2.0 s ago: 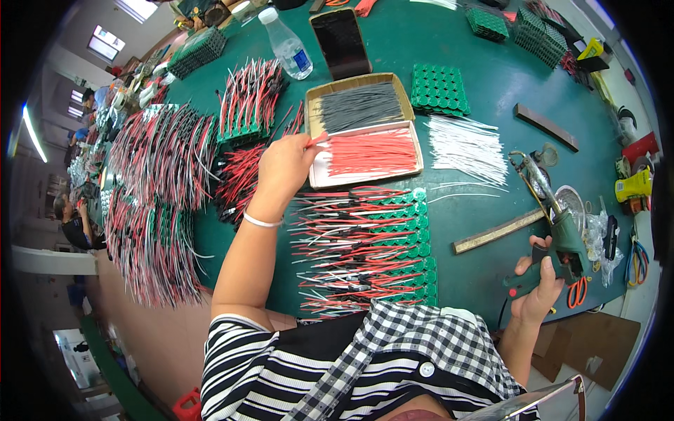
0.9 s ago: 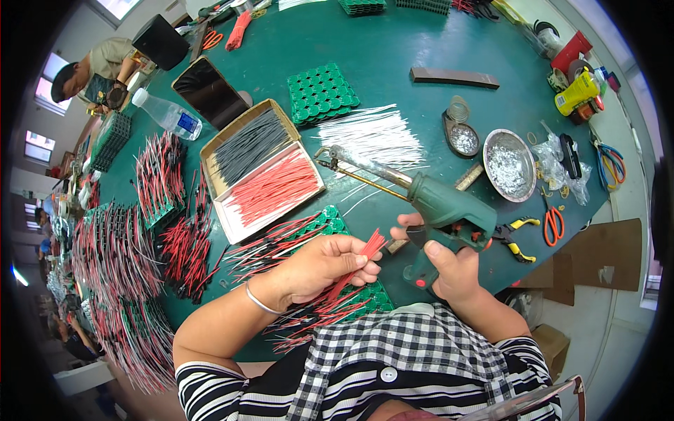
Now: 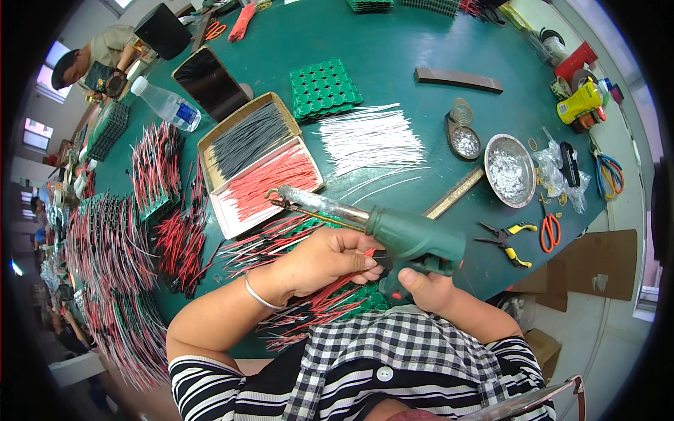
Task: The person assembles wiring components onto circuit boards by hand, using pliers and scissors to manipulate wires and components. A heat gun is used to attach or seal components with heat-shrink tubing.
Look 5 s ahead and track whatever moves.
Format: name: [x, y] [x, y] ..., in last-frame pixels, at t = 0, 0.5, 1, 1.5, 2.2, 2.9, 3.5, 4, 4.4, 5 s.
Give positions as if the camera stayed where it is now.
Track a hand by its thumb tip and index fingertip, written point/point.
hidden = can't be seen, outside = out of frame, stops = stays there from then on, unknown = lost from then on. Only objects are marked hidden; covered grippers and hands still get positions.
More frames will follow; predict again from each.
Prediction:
green soldering gun: [398, 232] [461, 189] [452, 194] [379, 224] [445, 229] [425, 255] [425, 257] [442, 252] [426, 266] [438, 262]
bunch of red wires: [353, 272] [298, 166] [319, 211] [336, 266] [306, 219] hidden hidden hidden hidden hidden
left hand: [375, 257]/[385, 256] [294, 170]/[289, 168] [312, 209]/[315, 200] [356, 253]/[363, 251] [303, 229]/[304, 224] [317, 224]/[318, 217] [314, 223]/[318, 217] [313, 223]/[316, 219] [319, 233]/[322, 228] [319, 235]/[322, 227]
right hand: [398, 274]/[378, 232] [457, 232]/[444, 185] [451, 233]/[439, 188] [382, 267]/[366, 224] [448, 262]/[432, 226] [415, 286]/[413, 264] [412, 287]/[410, 272] [430, 283]/[427, 267] [418, 297]/[415, 281] [425, 291]/[422, 283]

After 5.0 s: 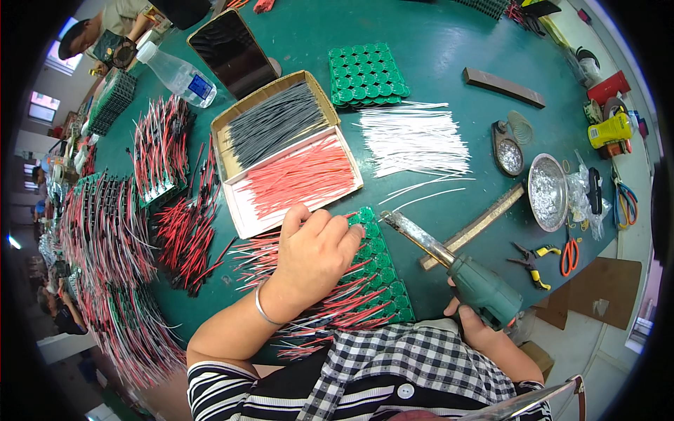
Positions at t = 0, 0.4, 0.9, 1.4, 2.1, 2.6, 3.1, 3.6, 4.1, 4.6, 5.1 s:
green soldering gun: [470, 279] [466, 291] [454, 292] [470, 292] [457, 302] [471, 303] [462, 313] [474, 316] [473, 317] [464, 322] [462, 324]
left hand: [350, 240]/[354, 232] [355, 259]/[361, 248] [357, 258]/[361, 247] [356, 257]/[360, 246] [360, 270]/[366, 260] [357, 268]/[364, 261] [364, 284]/[369, 275] [364, 282]/[368, 275] [364, 287]/[373, 278] [372, 301]/[381, 286] [372, 301]/[381, 286]
right hand: [453, 308]/[451, 299] [452, 321]/[452, 305] [449, 315]/[447, 310] [454, 322]/[451, 311] [448, 330]/[448, 312] [457, 329]/[454, 320] [453, 340]/[453, 321] [457, 339]/[453, 327] [460, 343]/[458, 330] stops

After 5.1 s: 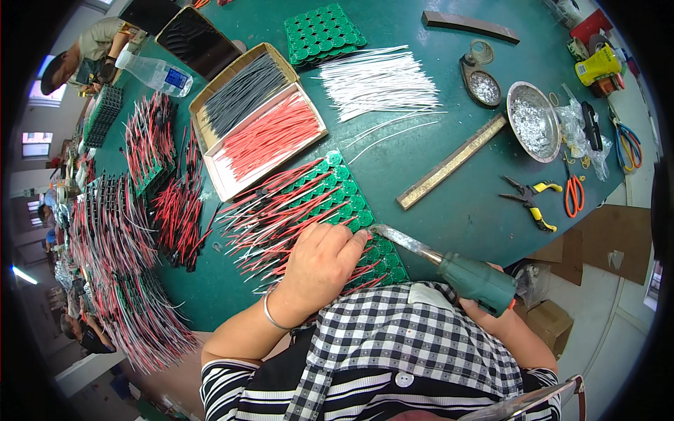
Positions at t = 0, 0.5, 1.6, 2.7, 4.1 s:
green soldering gun: [460, 273] [477, 279] [481, 284] [475, 288] [486, 295]
left hand: [357, 252]/[363, 235] [353, 247]/[363, 234] [362, 258]/[367, 247] [367, 265]/[374, 257] [370, 278]/[381, 269]
right hand: [458, 298]/[456, 279] [464, 306]/[460, 291] [473, 310]/[466, 285] [463, 315]/[464, 295] [474, 325]/[471, 299]

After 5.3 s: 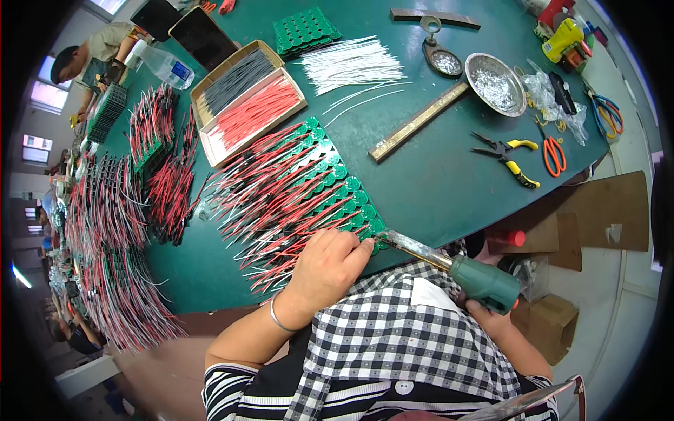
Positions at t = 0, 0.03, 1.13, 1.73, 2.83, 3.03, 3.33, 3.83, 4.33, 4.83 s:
green soldering gun: [469, 274] [468, 274] [465, 277] [470, 273] [493, 247] [496, 245] [509, 218] [505, 135] [491, 136] [503, 141]
left hand: [359, 255]/[369, 245] [359, 255]/[369, 245] [358, 253]/[369, 242] [362, 254]/[367, 243] [360, 252]/[366, 244] [360, 252]/[366, 244] [364, 255]/[369, 243] [283, 278]/[288, 271] [283, 111]/[281, 112] [259, 63]/[260, 64]
right hand: [463, 304]/[463, 280] [463, 304]/[463, 279] [458, 304]/[462, 274] [466, 293]/[464, 284] [482, 278]/[476, 249] [484, 276]/[480, 244] [502, 249]/[490, 216] [505, 164]/[488, 142] [494, 163]/[477, 144] [504, 159]/[484, 143]

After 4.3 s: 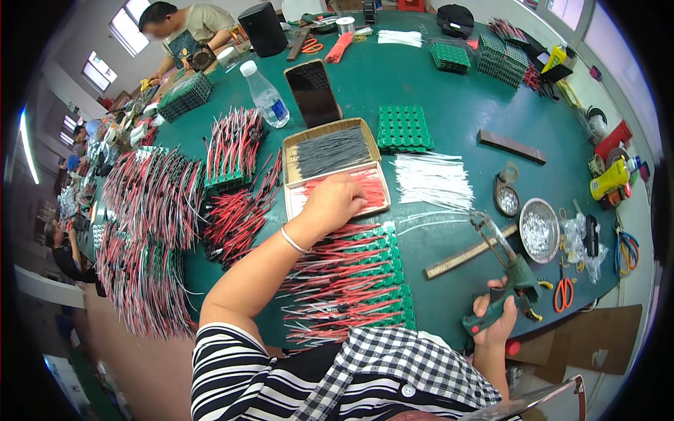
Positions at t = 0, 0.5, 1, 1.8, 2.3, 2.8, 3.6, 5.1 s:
green soldering gun: [518, 274] [526, 275] [528, 264] [520, 272] [425, 231] [577, 173] [465, 288] [464, 303]
bunch of black wires: hidden hidden hidden hidden [413, 299] [335, 234] [328, 221] [332, 229]
left hand: [363, 199]/[360, 197] [350, 133]/[350, 134] [355, 135]/[353, 134] [354, 158]/[360, 155] [415, 309]/[414, 301] [333, 242]/[341, 239] [369, 238]/[375, 235] [370, 248]/[376, 244]
right hand: [512, 297]/[505, 276] [521, 290]/[511, 272] [522, 286]/[506, 273] [513, 290]/[506, 271] [417, 267]/[436, 237] [574, 218]/[580, 195] [447, 313]/[447, 297] [447, 325]/[449, 310]

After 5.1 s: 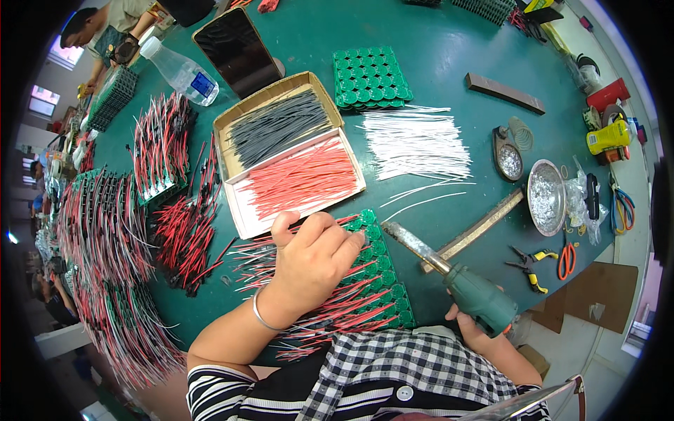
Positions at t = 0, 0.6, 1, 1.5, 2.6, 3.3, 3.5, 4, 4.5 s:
green soldering gun: [467, 288] [452, 289] [468, 286] [462, 301] [476, 302] [456, 311] [458, 311] [468, 315] [460, 320]
left hand: [350, 245]/[356, 238] [351, 245]/[357, 239] [350, 248]/[355, 238] [355, 262]/[360, 253] [358, 264]/[363, 254] [363, 277]/[367, 269] [362, 276]/[367, 267] [360, 281]/[369, 271] [365, 290]/[371, 281]
right hand: [449, 314]/[450, 298] [447, 310]/[445, 296] [455, 312]/[453, 300] [447, 325]/[449, 310] [456, 327]/[456, 314] [451, 331]/[448, 324] [452, 330]/[448, 324] [453, 340]/[454, 327] [450, 345]/[451, 331]

